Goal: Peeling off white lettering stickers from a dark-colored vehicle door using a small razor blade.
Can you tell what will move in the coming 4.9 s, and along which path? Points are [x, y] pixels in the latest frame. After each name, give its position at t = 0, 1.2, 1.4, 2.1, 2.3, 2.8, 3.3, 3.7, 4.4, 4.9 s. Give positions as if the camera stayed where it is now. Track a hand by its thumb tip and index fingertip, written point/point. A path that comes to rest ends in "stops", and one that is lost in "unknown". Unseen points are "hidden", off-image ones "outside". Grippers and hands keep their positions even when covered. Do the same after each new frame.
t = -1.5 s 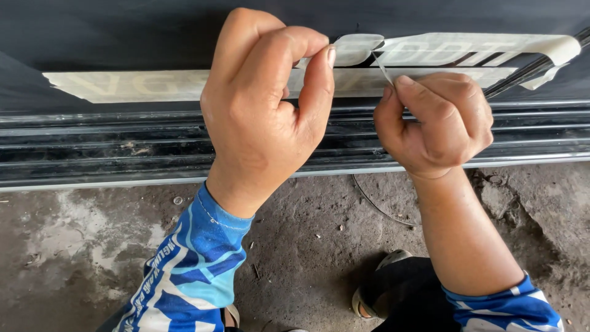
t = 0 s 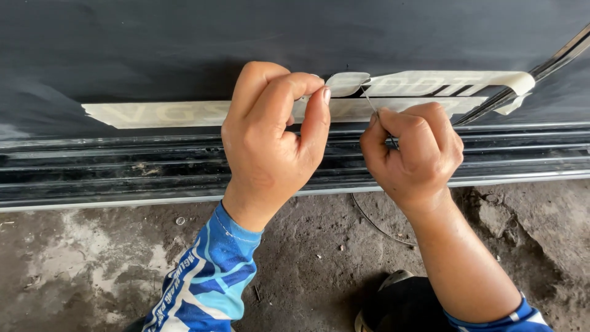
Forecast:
small metal razor blade: [372, 104] [449, 82] [449, 82] [487, 60] [547, 125] [553, 134] [540, 125] [503, 124] [410, 124] [423, 115]
long strip of white masking tape: [429, 83] [395, 87] [396, 87] [406, 87] [426, 93] [402, 92] [403, 87] stops
small piece of white masking tape: [516, 102] [516, 102] [516, 102] [516, 102] [516, 102] [516, 102] [525, 106] [536, 114] [304, 151] [296, 141]
left hand: [326, 88]/[317, 92] [371, 149]/[366, 149] [366, 148]/[363, 149] [370, 166]/[368, 152] [357, 165]/[354, 151] [303, 140]/[296, 115] [304, 142]/[303, 129] [309, 143]/[308, 129] [356, 142]/[346, 124] [344, 131]/[356, 124]
right hand: [382, 112]/[387, 114] [446, 92]/[456, 101] [446, 92]/[456, 100] [485, 88]/[491, 76] [550, 84]/[555, 66] [534, 131]/[548, 116] [515, 110]/[502, 116] [544, 108]/[538, 122] [381, 138]/[386, 121] [370, 129]/[387, 96]

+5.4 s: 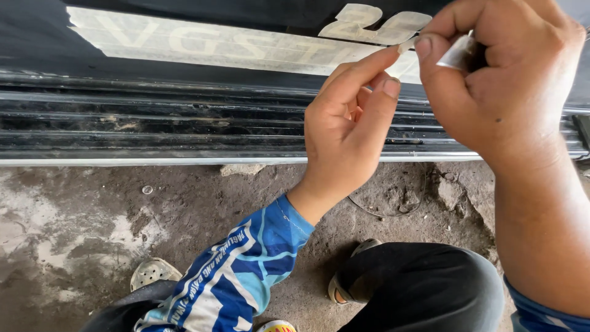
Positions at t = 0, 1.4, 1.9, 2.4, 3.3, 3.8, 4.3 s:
small metal razor blade: [459, 53] [473, 44] [483, 39] [469, 55] [453, 108] [374, 140] [380, 136]
small piece of white masking tape: [408, 43] hidden hidden [401, 59] [381, 60] [362, 58] [389, 53]
left hand: [394, 89]/[395, 62] [376, 92]/[406, 47] [394, 90]/[410, 56] [396, 61]/[404, 64] [357, 66]/[370, 77] [332, 60]/[354, 75] [344, 68]/[364, 73]
right hand: [452, 54]/[450, 54] [462, 38]/[453, 29] [452, 41]/[452, 37] [437, 49]/[435, 46] [447, 72]/[447, 42] [382, 107]/[394, 43] [390, 113]/[394, 49]

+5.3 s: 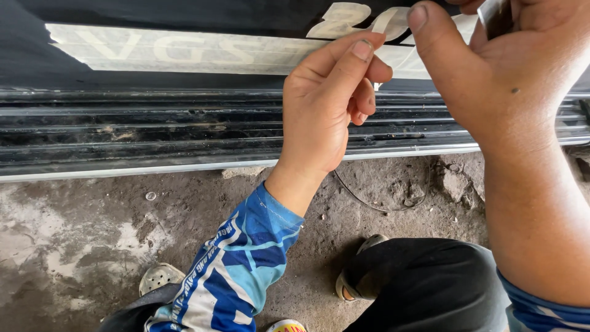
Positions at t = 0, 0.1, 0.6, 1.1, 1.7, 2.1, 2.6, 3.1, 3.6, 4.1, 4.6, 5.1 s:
small metal razor blade: [493, 17] [493, 17] [455, 80] [471, 82] [455, 110] [450, 64] [506, 44] [505, 43] [489, 38] [485, 33] [479, 33] [473, 23]
small piece of white masking tape: [385, 26] [386, 27] [391, 50] [399, 62] [386, 79] [390, 50] [388, 35] [391, 33] [390, 28] [391, 27] [387, 25] [384, 24]
left hand: [360, 50]/[378, 47] [360, 49]/[380, 47] [371, 67]/[381, 68] [376, 76]/[375, 65] [380, 74]/[375, 79] [386, 76]/[381, 58] [377, 58]/[385, 62] [377, 58]/[390, 57] [375, 53]/[391, 57] [377, 52]/[392, 52] stops
right hand: [441, 37]/[446, 27] [435, 41]/[441, 28] [421, 55]/[429, 25] [428, 75]/[412, 67] [414, 76]/[429, 65] [429, 63]/[425, 65] [441, 32]/[448, 19] [446, 31]/[458, 25] [437, 51]/[455, 30] [430, 47]/[454, 26] [424, 35]/[445, 18] [421, 39]/[436, 24]

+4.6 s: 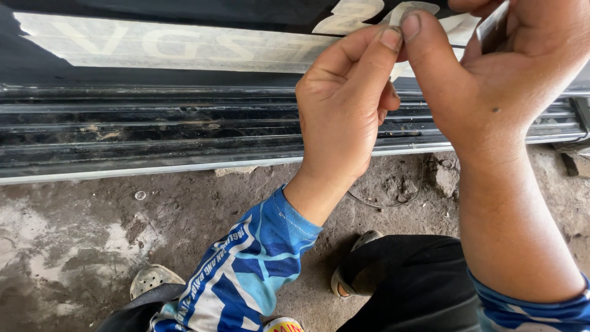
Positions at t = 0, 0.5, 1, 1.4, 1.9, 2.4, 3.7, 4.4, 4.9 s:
small metal razor blade: [493, 28] [487, 17] [492, 15] [488, 17] [463, 20] [454, 60] [370, 17] [369, 10] [377, 5]
small piece of white masking tape: [396, 17] [392, 16] [393, 17] [389, 19] [384, 20] [379, 21] stops
left hand: [386, 44]/[400, 42] [383, 41]/[397, 41] [386, 46]/[396, 45] [369, 48]/[386, 46] [377, 68]/[385, 59] [380, 79]/[381, 26] [370, 82]/[358, 27] [364, 78]/[354, 22] [366, 78]/[354, 22]
right hand: [434, 29]/[458, 10] [431, 32]/[449, 17] [423, 36]/[442, 25] [419, 28]/[441, 18] [417, 33]/[448, 25] [443, 80]/[450, 39] [407, 29]/[388, 3] [403, 21]/outside [427, 16]/[419, 5]

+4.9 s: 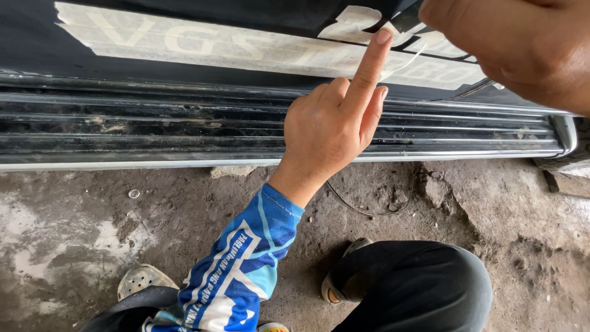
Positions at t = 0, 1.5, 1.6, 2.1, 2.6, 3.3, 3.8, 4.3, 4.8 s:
small metal razor blade: [407, 18] [420, 14] [419, 14] [417, 18] [440, 29] [414, 19] [418, 19] [411, 21] hidden
left hand: [386, 86]/[388, 32] [389, 88]/[396, 34] [390, 87]/[397, 35] [391, 101]/[400, 59] [389, 86]/[387, 61] [387, 88]/[391, 34] [380, 93]/[392, 49] [384, 87]/[393, 31] [387, 86]/[384, 78]
right hand: [455, 32]/[449, 21] [464, 20]/[448, 20] [461, 19]/[445, 18] [461, 31]/[454, 21] [467, 42]/[463, 29] [465, 27]/[445, 24] [470, 34]/[456, 29] [458, 27]/[440, 23] [445, 72]/[453, 62]

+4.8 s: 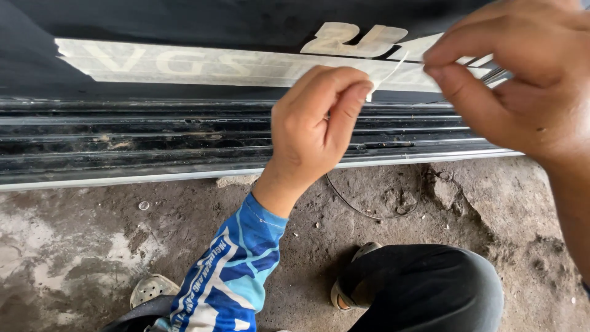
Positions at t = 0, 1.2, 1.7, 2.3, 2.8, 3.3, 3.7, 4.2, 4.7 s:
small metal razor blade: hidden [409, 42] [405, 41] [414, 40] [414, 37] [415, 33] [414, 80] [498, 61] [484, 47]
left hand: [369, 85]/[366, 78] [372, 88]/[390, 43] [372, 85]/[391, 41] [369, 85]/[388, 41] [370, 88]/[386, 42] [381, 90]/[393, 34] [394, 106]/[376, 44] [359, 115]/[334, 130] [401, 102]/[393, 92]
right hand: [427, 68]/[432, 57] [462, 45]/[447, 54] [450, 46]/[442, 59] [454, 45]/[449, 58] unknown

